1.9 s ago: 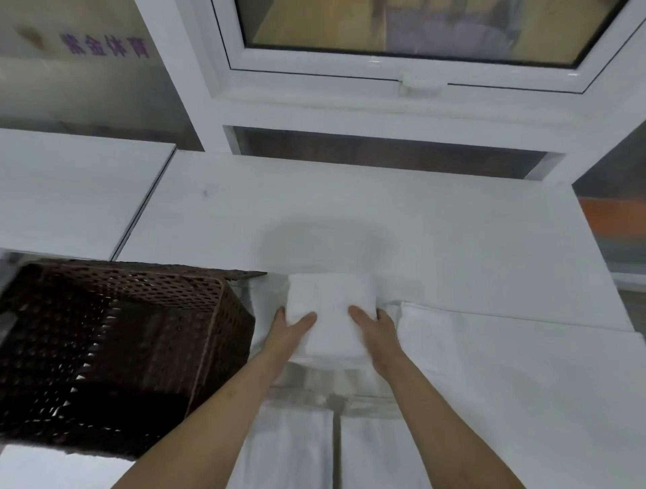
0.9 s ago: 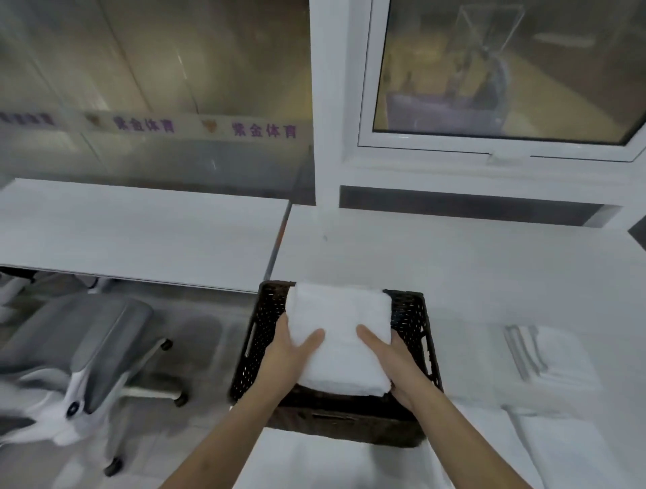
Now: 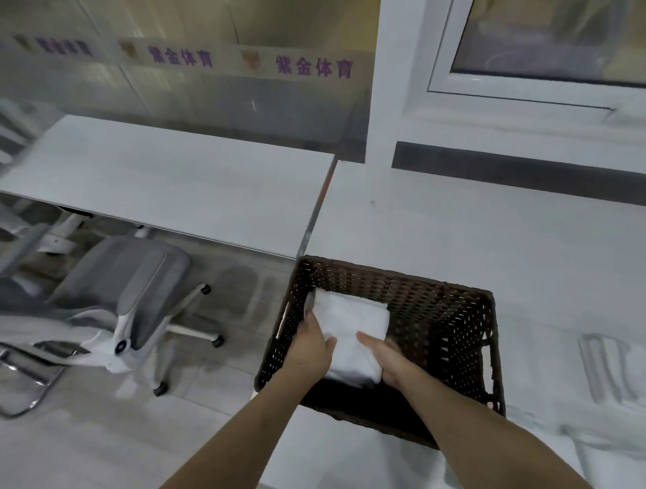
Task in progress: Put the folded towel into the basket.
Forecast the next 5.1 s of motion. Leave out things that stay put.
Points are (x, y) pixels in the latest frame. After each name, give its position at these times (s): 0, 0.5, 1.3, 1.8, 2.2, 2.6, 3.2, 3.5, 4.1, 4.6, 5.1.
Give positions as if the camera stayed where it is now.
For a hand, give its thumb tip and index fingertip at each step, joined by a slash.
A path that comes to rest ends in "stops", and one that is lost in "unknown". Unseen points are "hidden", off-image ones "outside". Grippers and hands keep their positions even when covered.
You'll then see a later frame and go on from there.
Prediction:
folded white towel stack: (349, 336) (340, 338) (334, 335) stops
folded white towel stack: (550, 447) (550, 447) (550, 447) (550, 447) (550, 447) (550, 447) (530, 477) (534, 482) (560, 481) outside (489, 341)
left hand: (332, 337)/(306, 309) (300, 325)/(310, 296) (299, 325)/(288, 292) (373, 337)/(370, 302) (543, 444)/(554, 410) (538, 488)/(546, 457) outside outside outside outside (426, 404)/(440, 366)
right hand: (354, 337)/(359, 338) (340, 349)/(343, 316) (309, 349)/(315, 315) (430, 360)/(431, 338) (637, 463)/(629, 434) (591, 476)/(580, 441) (543, 478)/(515, 408) (542, 484)/(511, 434) outside/(548, 434) outside (512, 370)/(542, 305)

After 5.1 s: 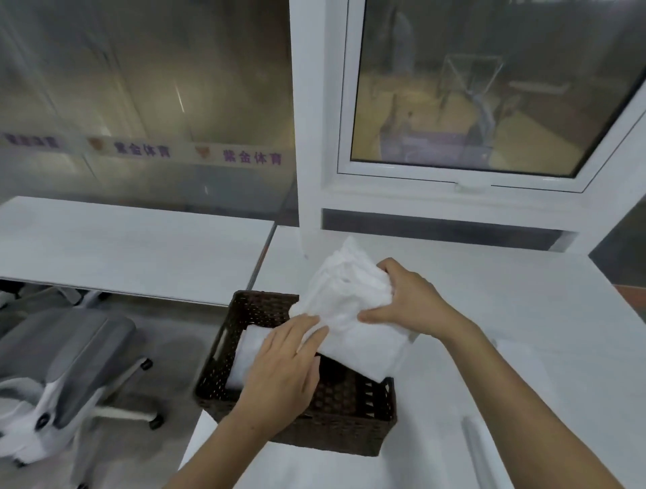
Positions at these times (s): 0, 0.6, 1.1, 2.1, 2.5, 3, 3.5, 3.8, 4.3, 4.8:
folded white towel stack: (353, 311) (341, 375) (346, 382) (340, 369) stops
left hand: (314, 356)/(322, 330) (265, 368)/(284, 358) (260, 372)/(271, 359) (286, 363)/(290, 342) (287, 369)/(290, 346) (289, 368)/(291, 347) (290, 369)/(292, 347) (291, 367)/(292, 345) (304, 340)/(303, 324) (474, 373)/(470, 357)
right hand: (358, 317)/(374, 279) (327, 381)/(324, 340) (336, 376)/(335, 346) (321, 377)/(326, 355) (307, 368)/(318, 340) (310, 358)/(319, 339) (312, 358)/(321, 337) (313, 360)/(322, 339) (351, 346)/(353, 328) (534, 403)/(533, 384)

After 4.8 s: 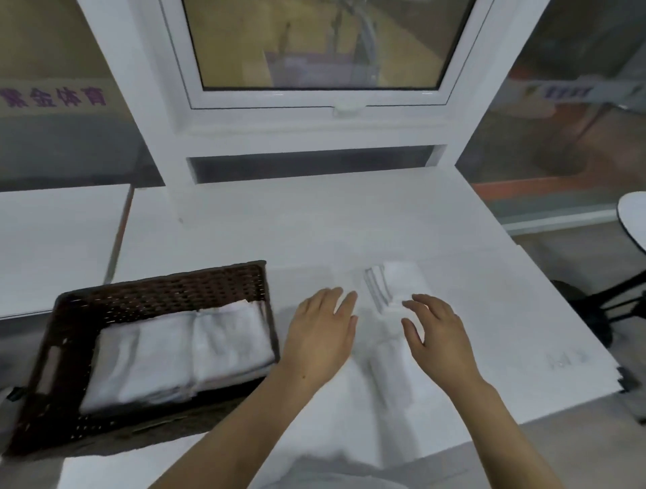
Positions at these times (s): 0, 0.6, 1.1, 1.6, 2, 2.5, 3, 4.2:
folded white towel stack: (406, 371) (403, 367) (411, 341) (249, 287) (133, 341) (126, 352) stops
left hand: (351, 317)/(349, 299) (395, 367)/(366, 350) (403, 332)/(385, 306) (212, 301)/(194, 268) (75, 345)/(76, 324) (133, 353)/(133, 327) (142, 354)/(144, 328) (390, 292)/(378, 283)
right hand: (408, 323)/(407, 306) (423, 362)/(431, 341) (420, 342)/(430, 321) (271, 295)/(289, 258) (142, 343)/(168, 306) (159, 352)/(170, 324) (167, 357)/(175, 332) (417, 300)/(415, 286)

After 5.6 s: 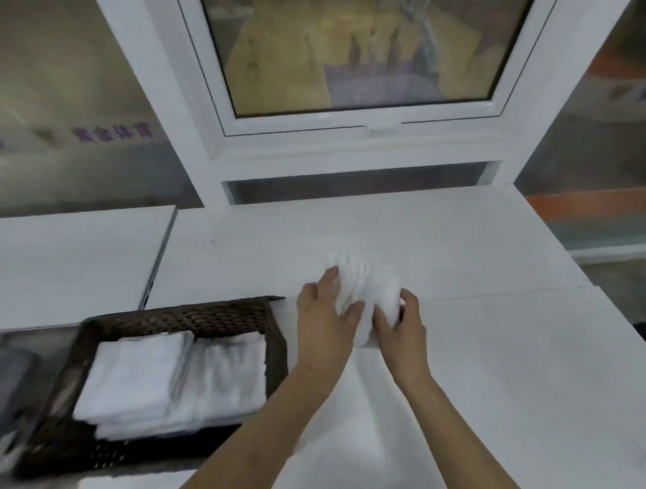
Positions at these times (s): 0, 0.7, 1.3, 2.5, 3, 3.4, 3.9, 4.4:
small folded white towel stack: (365, 294) (206, 358) (220, 368) stops
brown wicker basket lid: hidden hidden hidden hidden (193, 309) (201, 306) (170, 257) (79, 274)
left hand: (357, 300)/(333, 269) (181, 367)/(178, 351) (144, 370)/(151, 348) (150, 375)/(159, 353) (134, 289)/(138, 297) (148, 308)/(145, 314) (104, 258)/(88, 255) outside
right hand: (375, 304)/(391, 289) (210, 363)/(229, 327) (185, 361)/(206, 332) (192, 374)/(207, 347) (233, 276)/(241, 271) (245, 291)/(265, 287) (235, 257)/(254, 238) (183, 225)/(218, 202)

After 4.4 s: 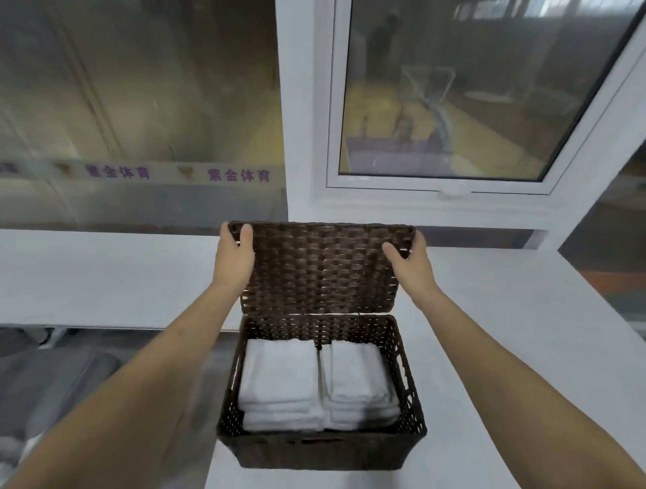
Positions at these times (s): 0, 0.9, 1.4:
brown wicker basket lid: (320, 268) (335, 401) (326, 402)
left hand: (247, 225)/(239, 222) (238, 428)/(232, 409) (235, 448)/(242, 431)
right hand: (385, 244)/(401, 231) (419, 447)/(422, 406) (409, 477)/(410, 427)

